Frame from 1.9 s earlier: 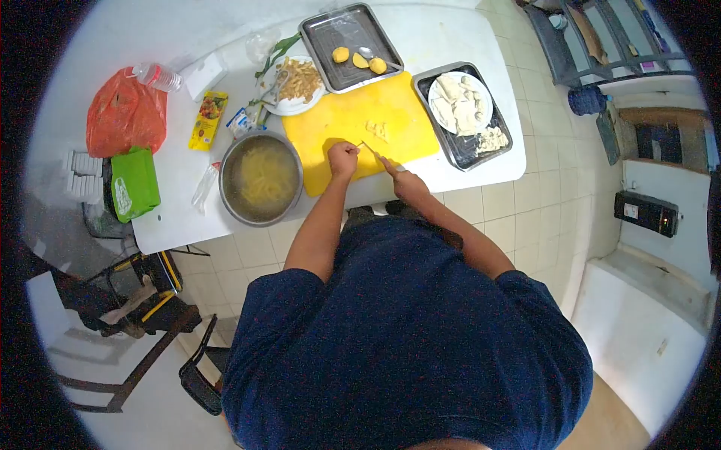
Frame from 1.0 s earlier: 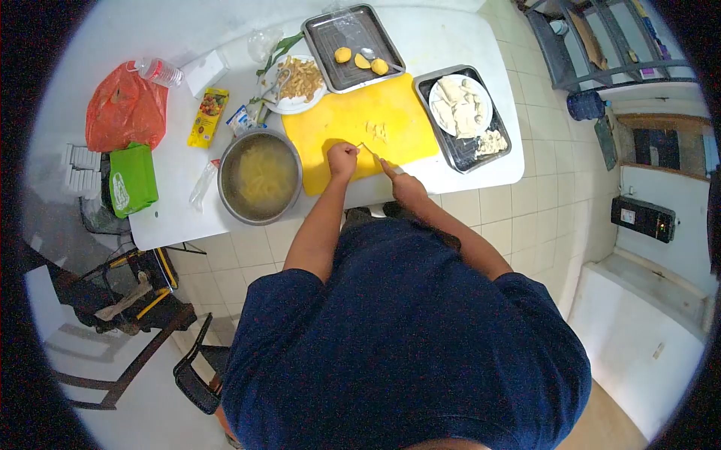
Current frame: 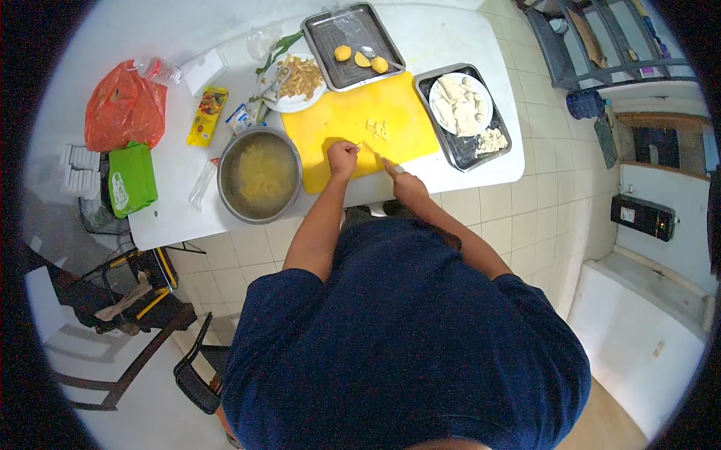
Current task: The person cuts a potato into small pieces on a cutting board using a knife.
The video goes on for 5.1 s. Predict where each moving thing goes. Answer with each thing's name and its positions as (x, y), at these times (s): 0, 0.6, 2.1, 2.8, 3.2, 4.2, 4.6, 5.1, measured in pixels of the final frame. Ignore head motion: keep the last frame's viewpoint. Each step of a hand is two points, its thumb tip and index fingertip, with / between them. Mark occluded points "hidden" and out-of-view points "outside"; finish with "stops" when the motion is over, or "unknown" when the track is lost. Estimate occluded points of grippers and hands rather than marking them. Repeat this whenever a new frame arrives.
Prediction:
kitchen knife: (381, 157) (375, 159) (375, 159) (374, 160) (373, 161) (373, 163) (382, 156) (403, 152)
left hand: (357, 148)/(355, 147) (355, 148)/(354, 148) (352, 151)/(352, 150) (354, 151)/(351, 152) (353, 151)/(351, 152) (352, 151)/(351, 152) (352, 151)/(351, 152) (365, 131)/(366, 125)
right hand: (399, 183)/(385, 158) (395, 185)/(381, 159) (395, 186)/(379, 159) (395, 184)/(379, 159) (396, 186)/(377, 160) (393, 185)/(376, 160) (399, 182)/(384, 157) (420, 180)/(410, 155)

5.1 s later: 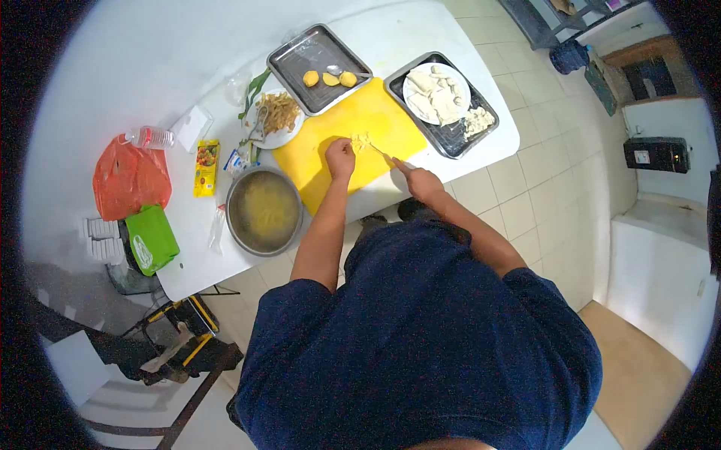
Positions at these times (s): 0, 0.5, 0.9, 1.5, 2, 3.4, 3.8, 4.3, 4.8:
kitchen knife: (389, 156) (394, 156) (375, 167) (369, 168) (368, 170) (378, 165) (395, 154) (397, 149) (365, 167)
left hand: (350, 146)/(349, 140) (357, 144)/(358, 142) (348, 166)/(348, 166) (347, 168)/(346, 169) (346, 168)/(346, 170) (343, 165)/(341, 166) (362, 147)/(364, 140) (360, 135)/(358, 131) (346, 175)/(343, 176)
right hand: (412, 179)/(396, 158) (418, 180)/(404, 158) (400, 182)/(382, 164) (394, 181)/(372, 166) (394, 185)/(369, 168) (405, 184)/(382, 165) (415, 173)/(404, 155) (415, 169)/(407, 150) (396, 183)/(372, 164)

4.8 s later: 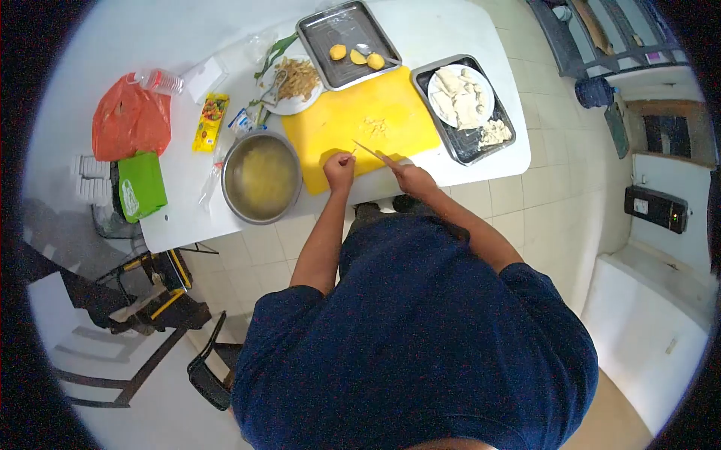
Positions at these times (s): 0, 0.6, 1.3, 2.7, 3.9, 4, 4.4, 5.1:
kitchen knife: (375, 154) (377, 157) (375, 160) (373, 157) (377, 159) (376, 164) (373, 162) (421, 145)
left hand: (353, 157)/(350, 157) (352, 158)/(349, 159) (352, 158)/(349, 158) (352, 152)/(351, 151) (351, 153)/(350, 152) (351, 153)/(348, 153) (351, 153)/(347, 153) (389, 130)/(392, 125)
right hand: (402, 177)/(383, 153) (403, 178)/(382, 159) (401, 179)/(379, 161) (399, 179)/(379, 159) (398, 181)/(380, 158) (396, 183)/(377, 161) (392, 179)/(374, 159) (433, 170)/(431, 151)

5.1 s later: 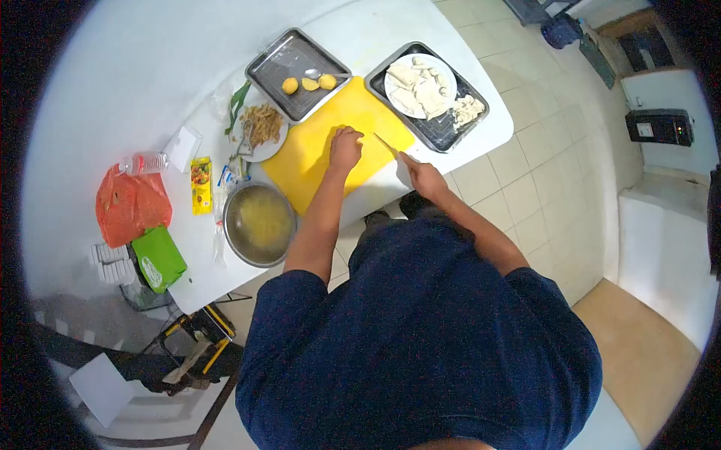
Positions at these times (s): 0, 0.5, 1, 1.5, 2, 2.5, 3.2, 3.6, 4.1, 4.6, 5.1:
kitchen knife: (392, 150) (401, 148) (358, 172) (351, 169) (352, 170) (356, 175) (359, 172) (361, 164) (364, 169) (361, 169) (357, 167)
left hand: (358, 145)/(360, 139) (355, 123)/(356, 119) (336, 176)/(331, 172) (336, 177)/(335, 176) stops
right hand: (411, 170)/(403, 152) (419, 171)/(411, 149) (384, 184)/(368, 170) (381, 181)/(359, 166) (380, 180)/(356, 166) (387, 188)/(361, 174) (387, 181)/(366, 170) (392, 169)/(371, 161) stops

